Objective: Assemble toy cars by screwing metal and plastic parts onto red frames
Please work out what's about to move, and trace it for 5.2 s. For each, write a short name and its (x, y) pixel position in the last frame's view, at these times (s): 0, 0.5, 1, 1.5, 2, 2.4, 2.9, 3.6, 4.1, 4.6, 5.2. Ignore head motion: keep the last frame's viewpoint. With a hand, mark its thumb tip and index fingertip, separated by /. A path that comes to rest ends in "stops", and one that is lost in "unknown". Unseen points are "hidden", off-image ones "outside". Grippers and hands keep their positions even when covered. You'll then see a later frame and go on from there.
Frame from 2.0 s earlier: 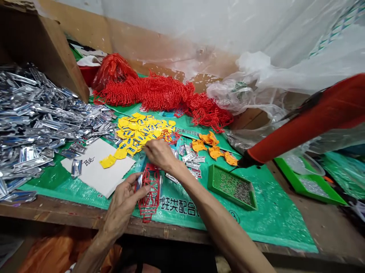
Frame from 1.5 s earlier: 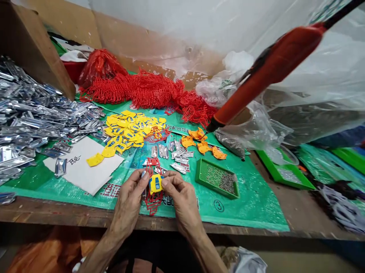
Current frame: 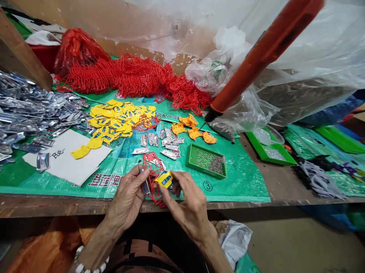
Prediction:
red toy car frame with silver side panels: (155, 178) (155, 167) (161, 174) (160, 181) (162, 186) (168, 192) (169, 194) (167, 191) (166, 187) (171, 185) (178, 187)
yellow and blue plastic roof piece: (164, 179) (168, 172) (162, 174) (163, 179) (164, 185) (170, 188) (172, 189) (170, 188) (167, 181) (171, 180) (179, 182)
left hand: (150, 168)/(149, 168) (167, 184)/(159, 169) (163, 176)/(155, 167) (165, 179)/(161, 168) (166, 185)/(163, 172) (165, 176)/(168, 175) (166, 174)/(170, 173) (175, 189)/(169, 179) (171, 181)/(166, 173) (175, 179)/(169, 172) (181, 184)/(175, 173)
right hand: (167, 186)/(170, 172) (164, 174)/(169, 176) (167, 185)/(170, 172) (168, 190)/(168, 176) (170, 195)/(166, 182) (175, 199)/(171, 185) (177, 201)/(174, 186) (174, 199)/(171, 184) (174, 196)/(172, 177) (180, 199)/(174, 180) (185, 191)/(186, 175)

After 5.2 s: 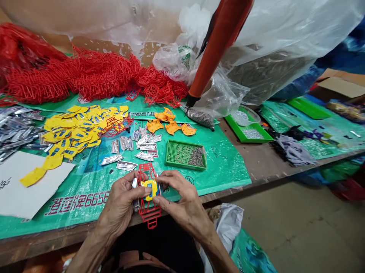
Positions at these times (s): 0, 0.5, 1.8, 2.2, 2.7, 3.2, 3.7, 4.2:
red toy car frame with silver side panels: (148, 196) (158, 193) (159, 190) (159, 190) (159, 189) (157, 188) stops
yellow and blue plastic roof piece: (149, 190) (159, 189) (160, 186) (160, 186) (160, 184) stops
orange electric screwdriver: (218, 44) hidden (213, 83) (213, 81) (211, 82) (222, 80) (208, 93) (205, 98)
left hand: (152, 191)/(146, 180) (163, 184)/(157, 176) (163, 182)/(158, 175) (163, 182)/(158, 173) (162, 179)/(157, 171) (161, 180)/(156, 174) stops

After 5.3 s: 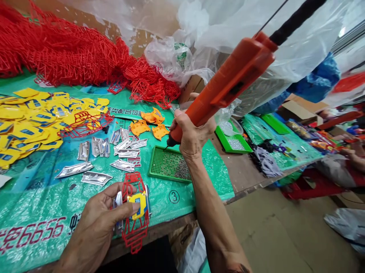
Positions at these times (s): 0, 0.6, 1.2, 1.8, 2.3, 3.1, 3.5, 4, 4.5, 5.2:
orange electric screwdriver: (222, 87) (222, 87) (223, 86) (223, 84) (222, 83) (266, 106) hidden hidden hidden hidden
left hand: (140, 201)/(135, 189) (141, 201)/(137, 191) (140, 202)/(136, 191) (140, 206)/(135, 192) (139, 210)/(135, 192) (139, 199)/(133, 191) (136, 200)/(130, 192) (136, 202)/(130, 191) (138, 199)/(133, 190) (140, 200)/(137, 190)
right hand: (177, 109)/(190, 114) (179, 107)/(190, 110) (177, 109)/(190, 111) (176, 109)/(190, 111) (174, 108)/(189, 109) (201, 111)/(225, 82) unknown

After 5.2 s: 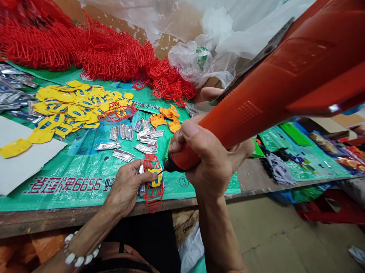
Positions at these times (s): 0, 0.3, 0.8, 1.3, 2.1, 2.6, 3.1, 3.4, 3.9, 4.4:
orange electric screwdriver: (259, 99) (261, 92) (262, 96) (269, 105) (255, 119) (286, 90) (308, 70) (256, 89) (245, 93) (243, 93)
right hand: (182, 122)/(192, 139) (182, 118)/(191, 141) (183, 119)/(189, 136) (187, 128)/(197, 135) (179, 141)/(216, 105) unknown

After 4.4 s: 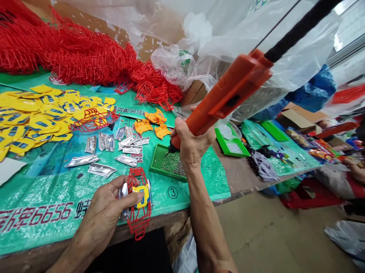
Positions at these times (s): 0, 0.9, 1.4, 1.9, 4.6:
red toy car frame with silver side panels: (139, 203) (139, 202) (138, 201) (139, 201) (137, 186)
yellow and blue plastic roof piece: (141, 196) (140, 197) (139, 196) (138, 197) (138, 186)
orange electric screwdriver: (222, 99) (225, 111) (228, 124) (226, 128) (230, 34)
left hand: (144, 189)/(141, 181) (143, 194)/(141, 181) (142, 194)/(140, 181) (141, 193)/(138, 184) (125, 178)/(127, 163)

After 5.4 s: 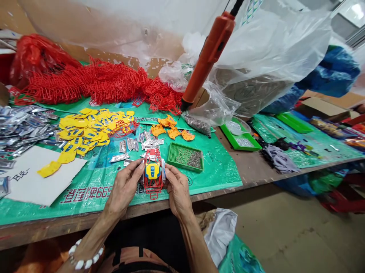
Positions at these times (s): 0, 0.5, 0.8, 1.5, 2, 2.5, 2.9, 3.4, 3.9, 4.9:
red toy car frame with silver side panels: (153, 174) (145, 174) (144, 175) (144, 169) (139, 179) (146, 178) (146, 178) (144, 178) (142, 181) (153, 205)
yellow and blue plastic roof piece: (152, 171) (145, 171) (144, 172) (142, 165) (134, 175) hidden hidden hidden hidden (153, 197)
orange plastic hood piece: (157, 130) (157, 130) (157, 130) (157, 130) (157, 130) (155, 130) (155, 126) (153, 171) (154, 175) (162, 175)
left hand: (145, 164)/(147, 159) (142, 160)/(145, 156) (142, 160)/(145, 158) (134, 161)/(134, 162) (135, 177)/(130, 153) (147, 183)/(150, 167) (148, 184)/(149, 166) (151, 181)/(148, 157) (151, 185)/(150, 159) (151, 186)/(155, 174)
right hand: (166, 167)/(161, 163) (156, 175)/(153, 178) (155, 174)/(152, 179) (155, 176)/(157, 160) (151, 171)/(146, 167) (152, 131)/(154, 126) (151, 125)/(152, 124) (160, 165)/(160, 164) (162, 170)/(162, 170) (162, 171)/(161, 171)

